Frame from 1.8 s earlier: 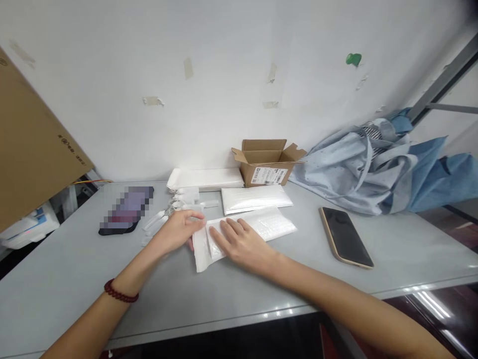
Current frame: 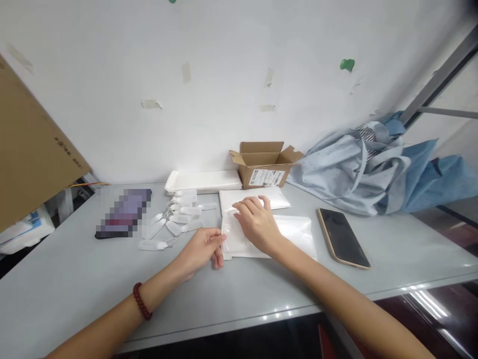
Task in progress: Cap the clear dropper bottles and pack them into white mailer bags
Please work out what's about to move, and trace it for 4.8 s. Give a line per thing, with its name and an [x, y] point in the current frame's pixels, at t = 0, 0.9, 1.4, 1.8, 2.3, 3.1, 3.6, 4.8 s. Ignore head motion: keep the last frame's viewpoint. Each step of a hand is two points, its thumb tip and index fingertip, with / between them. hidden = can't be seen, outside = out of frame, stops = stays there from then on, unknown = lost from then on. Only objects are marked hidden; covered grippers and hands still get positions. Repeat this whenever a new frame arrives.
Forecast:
white bubble mailer bag: [269, 237] [265, 227] [266, 225] [265, 229] stops
white bubble mailer bag: [204, 179] [204, 179] [204, 179] [204, 179] [206, 177] [199, 172] [223, 195] [249, 217]
left hand: [231, 234]/[222, 246] [238, 247]/[230, 259] [235, 245]/[226, 259] [173, 183]/[174, 185] [203, 186]/[202, 186] [195, 177]/[196, 179] [223, 221]/[229, 221] [218, 211]/[217, 220]
right hand: [238, 213]/[233, 210] [240, 211]/[233, 206] [240, 208]/[236, 203] [235, 211]/[235, 211] [236, 213]/[235, 211] [238, 212]/[235, 206] [243, 212]/[235, 198] [231, 236]/[229, 198]

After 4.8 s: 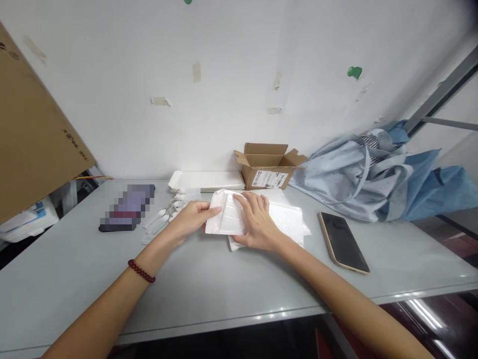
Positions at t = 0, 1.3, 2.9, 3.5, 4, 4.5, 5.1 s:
clear dropper bottle: [154, 218] [169, 188] hidden hidden hidden hidden hidden
clear dropper bottle: [158, 225] [158, 225] [152, 223] [196, 204] [217, 207] hidden hidden
clear dropper bottle: [150, 238] [150, 238] [150, 238] hidden hidden [156, 247] [189, 200]
left hand: [222, 210]/[220, 218] [162, 180]/[152, 168] [161, 218]/[164, 218] [207, 199]/[205, 194] [218, 208]/[219, 202] [165, 250]/[162, 245] [204, 201]/[200, 197]
right hand: [234, 235]/[234, 197] [237, 222]/[236, 202] stops

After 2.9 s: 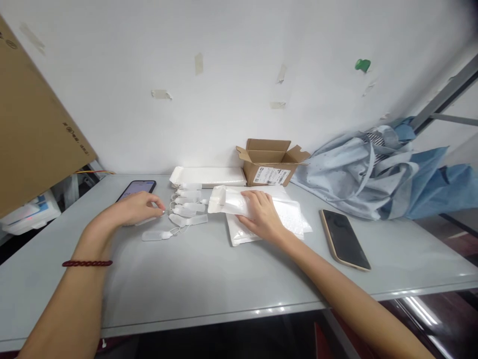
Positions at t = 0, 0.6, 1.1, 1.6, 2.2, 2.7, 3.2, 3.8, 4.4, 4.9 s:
white bubble mailer bag: [255, 207] [256, 208] [257, 210] [256, 209] [254, 208] [255, 207] [259, 212] [250, 208] [244, 217] [248, 205]
clear dropper bottle: [153, 217] [198, 199] [219, 203] hidden hidden hidden hidden hidden hidden hidden
clear dropper bottle: [156, 235] hidden hidden [157, 242] [190, 195] [208, 199] hidden hidden hidden hidden
left hand: [162, 213]/[165, 213] [209, 195]/[206, 190] [219, 204]/[221, 197] [166, 245]/[163, 240] [205, 196]/[201, 192] [207, 197]/[204, 201] [216, 209]/[220, 209] [213, 206]/[205, 205] [216, 220]/[207, 221] [216, 202]/[218, 201]
right hand: [240, 214]/[240, 196] [240, 215]/[240, 197] [238, 217]/[237, 198] [240, 215]/[240, 197] [239, 216]/[239, 197] [240, 214]/[240, 195] [240, 216]/[235, 205] [243, 220]/[239, 194] [241, 225]/[226, 208] [252, 210]/[233, 192]

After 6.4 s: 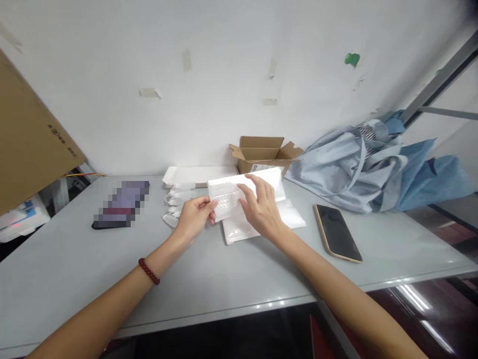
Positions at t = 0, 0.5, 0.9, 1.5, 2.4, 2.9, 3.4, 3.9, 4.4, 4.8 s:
white bubble mailer bag: [246, 193] [255, 192] [259, 191] [255, 186] stops
white bubble mailer bag: [202, 175] [202, 175] [202, 175] [205, 174] [193, 170] [234, 193] [241, 199] [249, 211] stops
left hand: [220, 201]/[218, 209] [226, 194]/[225, 194] [219, 192]/[219, 188] [203, 182]/[205, 184] [196, 178]/[200, 177] [224, 209]/[231, 202] [207, 199]/[209, 192] [191, 188]/[192, 186] [171, 187]/[173, 181] [171, 185]/[173, 184]
right hand: [245, 197]/[238, 186] [247, 201]/[244, 192] [251, 199]/[247, 195] [253, 203]/[245, 194] [245, 199]/[240, 193] [249, 200]/[241, 190] [246, 212]/[232, 191] [231, 225]/[228, 191] [236, 212]/[230, 196] [233, 221]/[233, 191]

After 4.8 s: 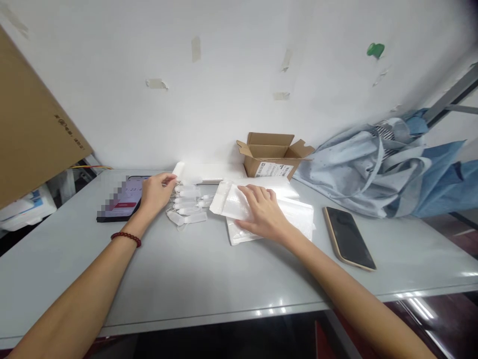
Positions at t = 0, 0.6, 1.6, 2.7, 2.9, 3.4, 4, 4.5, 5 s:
clear dropper bottle: [187, 188] [190, 183] [185, 178] [209, 188] [221, 198] hidden hidden hidden hidden
clear dropper bottle: [187, 194] [187, 194] [187, 194] [187, 194] [187, 194] [192, 188] [209, 186] [222, 199] hidden
left hand: [176, 180]/[178, 179] [177, 184]/[177, 188] [173, 180]/[170, 176] [205, 183]/[205, 183] [222, 199]/[224, 197] [186, 185]/[190, 184] [200, 184]/[202, 182] [223, 205]/[222, 203] [193, 182]/[193, 183]
right hand: [238, 220]/[239, 189] [245, 218]/[246, 188] [245, 211]/[243, 192] [243, 213]/[240, 193] [241, 217]/[236, 197] [240, 217]/[236, 197] [242, 213]/[240, 193] [240, 218]/[235, 198] [246, 210]/[241, 191]

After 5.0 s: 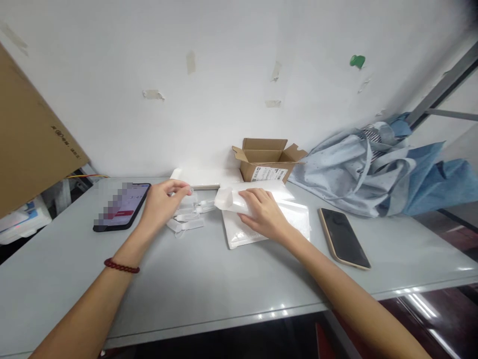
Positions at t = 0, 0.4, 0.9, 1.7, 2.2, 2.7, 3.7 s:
white bubble mailer bag: [261, 209] [264, 205] [263, 209] [262, 215] [262, 215] [260, 215] [235, 211]
clear dropper bottle: [185, 209] [185, 209] [198, 209] [213, 207] [220, 209] hidden hidden
left hand: [189, 188]/[190, 190] [185, 205]/[184, 206] [194, 214]/[195, 219] [214, 211]/[214, 214] [218, 213]/[221, 217] [214, 209]/[219, 212] [215, 213]/[215, 207]
right hand: [242, 214]/[237, 196] [246, 207]/[242, 193] [244, 212]/[240, 195] [237, 220]/[233, 203] [236, 223]/[231, 206] [236, 223]/[231, 206] [248, 220]/[230, 195]

